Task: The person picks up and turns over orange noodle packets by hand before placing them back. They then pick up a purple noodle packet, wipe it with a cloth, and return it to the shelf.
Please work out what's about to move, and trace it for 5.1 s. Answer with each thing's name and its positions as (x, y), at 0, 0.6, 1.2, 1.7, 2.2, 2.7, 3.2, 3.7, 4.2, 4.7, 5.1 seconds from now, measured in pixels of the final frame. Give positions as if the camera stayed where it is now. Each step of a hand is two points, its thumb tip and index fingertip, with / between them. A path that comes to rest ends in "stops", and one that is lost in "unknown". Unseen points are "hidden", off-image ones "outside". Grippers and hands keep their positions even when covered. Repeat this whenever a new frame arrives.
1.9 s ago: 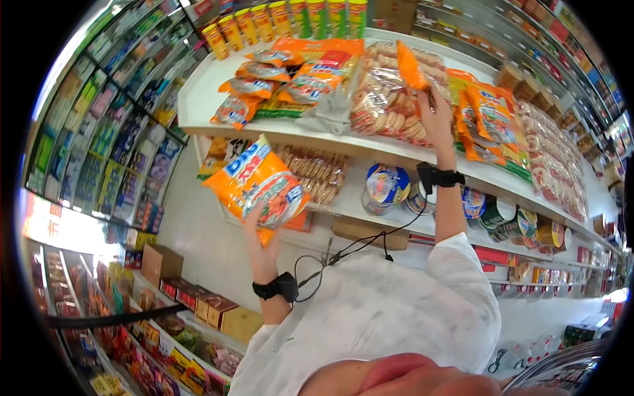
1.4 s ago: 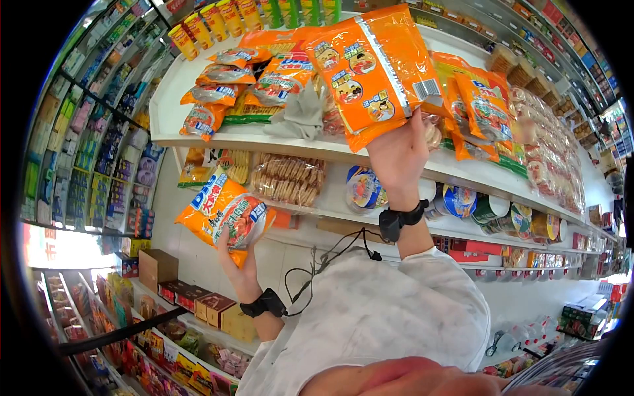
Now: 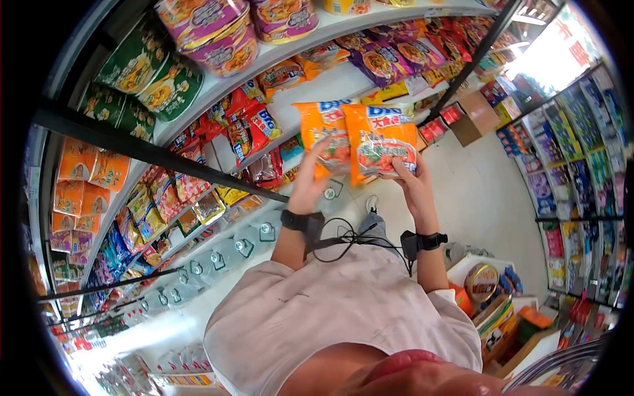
orange BIG noodle packet: (325, 137) (295, 98) (282, 81) stops
orange BIG noodle packet: (382, 141) (347, 81) (333, 57) (318, 63) (325, 61) stops
orange BIG noodle packet: outside outside outside outside outside outside outside outside outside outside (500, 378)
left hand: (333, 174)/(329, 139) (290, 94)/(287, 99) (301, 87)/(290, 65) (309, 79)/(298, 70) (300, 82)/(314, 70) (450, 157)/(466, 166) (508, 333)/(507, 335) (513, 359)/(510, 359) (513, 368)/(509, 370) (504, 380)/(499, 380) (497, 395)/(494, 395)
right hand: (397, 162)/(395, 150) (365, 81)/(365, 82) (343, 50)/(345, 48) (310, 74)/(306, 54) (374, 61)/(352, 59) (549, 293)/(553, 277) outside outside outside outside outside

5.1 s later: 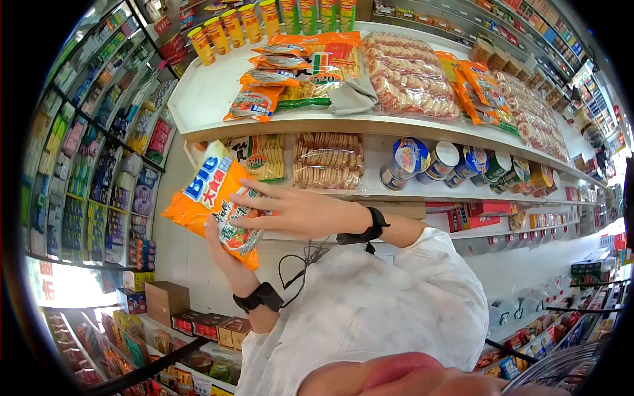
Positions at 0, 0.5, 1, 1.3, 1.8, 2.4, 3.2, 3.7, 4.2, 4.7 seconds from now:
orange BIG noodle packet: (218, 201) (203, 219) (173, 305) (182, 303) (231, 203) (187, 354) outside outside stops
orange BIG noodle packet: (282, 49) (282, 49) (273, 57) (275, 54) (300, 55) (200, 300) outside outside stops
left hand: (214, 233)/(225, 205) (207, 230)/(212, 214) (196, 286)/(190, 275) (196, 283)/(190, 273) (222, 216)/(222, 205) (199, 324)/(196, 304) outside outside outside outside
right hand: (271, 231)/(241, 216) (319, 59)/(332, 38) (288, 67)/(270, 46) (291, 54)/(285, 39) (315, 62)/(312, 43) (248, 285)/(214, 298) outside outside stops

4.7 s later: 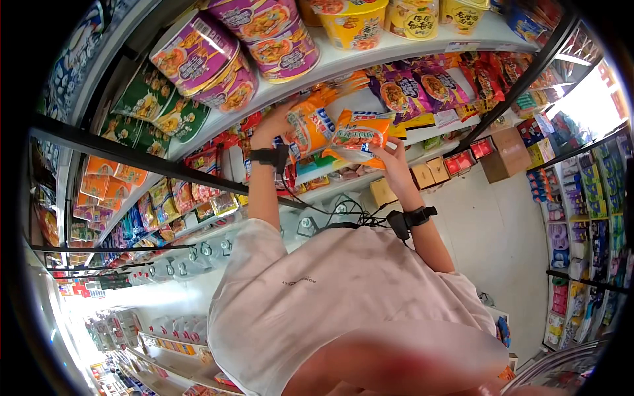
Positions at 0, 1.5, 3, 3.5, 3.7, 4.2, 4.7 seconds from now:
orange BIG noodle packet: (361, 134) (352, 112) stops
left hand: (293, 128)/(297, 101) (325, 142)/(316, 121) (335, 153)/(325, 136) (404, 222)/(401, 215) (418, 241)/(418, 235) (412, 258)/(416, 253) (424, 311)/(439, 308)
right hand: (374, 145)/(383, 138) (346, 129)/(357, 133) (489, 281)/(486, 269) (482, 345)/(477, 346) (483, 351)/(476, 354) (447, 383)/(441, 377) outside

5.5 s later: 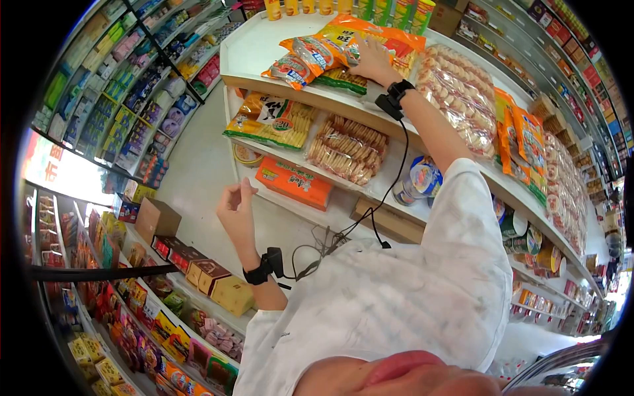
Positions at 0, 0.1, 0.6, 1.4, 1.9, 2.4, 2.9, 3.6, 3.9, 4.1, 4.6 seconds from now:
orange BIG noodle packet: (342, 48) (344, 50) (368, 26) (322, 162) (275, 172) (203, 186) (237, 145) (183, 241) (168, 305) (163, 339) (153, 343)
orange BIG noodle packet: (528, 139) (528, 139) (528, 139) (531, 144) (312, 119) (246, 200) (283, 169) (198, 228) (170, 305) (165, 338) (151, 337)
orange BIG noodle packet: (508, 141) (508, 141) (508, 141) (508, 141) (508, 141) (508, 141) (520, 139) (358, 54) (181, 234) (172, 268) (165, 256)
left hand: (245, 181)/(249, 187) (241, 184)/(246, 190) (246, 175)/(262, 164) (317, 170)/(316, 151) (264, 176)/(271, 157) (221, 222)/(218, 196) (242, 185)/(246, 165) (187, 233)/(195, 215) (162, 302)/(163, 283) (157, 335)/(156, 320) (144, 336)/(143, 327)
right hand: (350, 69)/(358, 35) (353, 68)/(357, 40) (361, 46)/(370, 20) (521, 139)/(533, 136) (366, 146)/(361, 108) (287, 218)/(288, 157) (511, 147)/(531, 138) (413, 92)/(414, 78) (176, 272)/(152, 275) (175, 323)/(154, 329) (142, 298)/(145, 293)

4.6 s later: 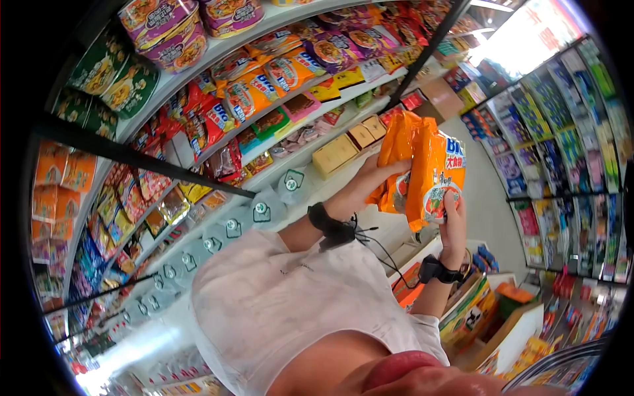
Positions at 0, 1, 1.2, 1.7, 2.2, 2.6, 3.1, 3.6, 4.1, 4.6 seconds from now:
orange BIG noodle packet: (386, 153) hidden hidden hidden (246, 92) (255, 98) (239, 67) (235, 76) hidden hidden
orange BIG noodle packet: (398, 163) (213, 162) (207, 169) (206, 146) (306, 60) (316, 62) (295, 42) (302, 41) (317, 57) (388, 44)
orange BIG noodle packet: (437, 173) (260, 57) (259, 54) (267, 61) (267, 61) (267, 61) hidden hidden hidden hidden
left hand: (409, 160)/(415, 153) (193, 181)/(201, 166) (192, 185)/(198, 170) (191, 161)/(196, 151) (252, 109)/(238, 95) (246, 97)/(238, 99) (218, 68)/(211, 66) (216, 71)/(211, 71) (292, 81)/(290, 74) (357, 53)/(359, 62)
right hand: (447, 190)/(442, 181) (231, 59)/(240, 47) (225, 66)/(233, 58) (219, 91)/(224, 93) (323, 62)/(320, 56) (325, 62)/(332, 49) (301, 33)/(308, 22) (312, 33)/(316, 25) (338, 58)/(334, 55) (402, 53)/(402, 49)

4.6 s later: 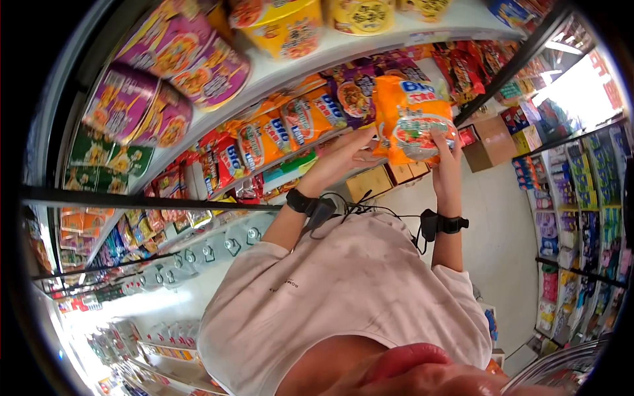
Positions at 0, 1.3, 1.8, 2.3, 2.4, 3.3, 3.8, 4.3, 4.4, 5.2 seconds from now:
orange BIG noodle packet: (414, 121) (426, 50) hidden hidden hidden hidden (411, 77) (403, 90) (405, 87) (407, 93)
left hand: (369, 131)/(376, 134) (292, 135)/(298, 129) (249, 127)/(254, 123) (233, 113)/(241, 109) (234, 111)/(240, 108) (255, 111)/(252, 104) (235, 107)/(243, 106) (239, 97)/(246, 93) (237, 95)/(249, 91) (235, 106)/(239, 100)
right hand: (434, 131)/(440, 119) (398, 41)/(404, 31) (401, 41)/(408, 33) (413, 39)/(415, 31) (411, 42)/(410, 33) (398, 47)/(398, 30) (433, 74)/(430, 69) (426, 93)/(425, 92) (428, 93)/(425, 91) (433, 102)/(429, 98)

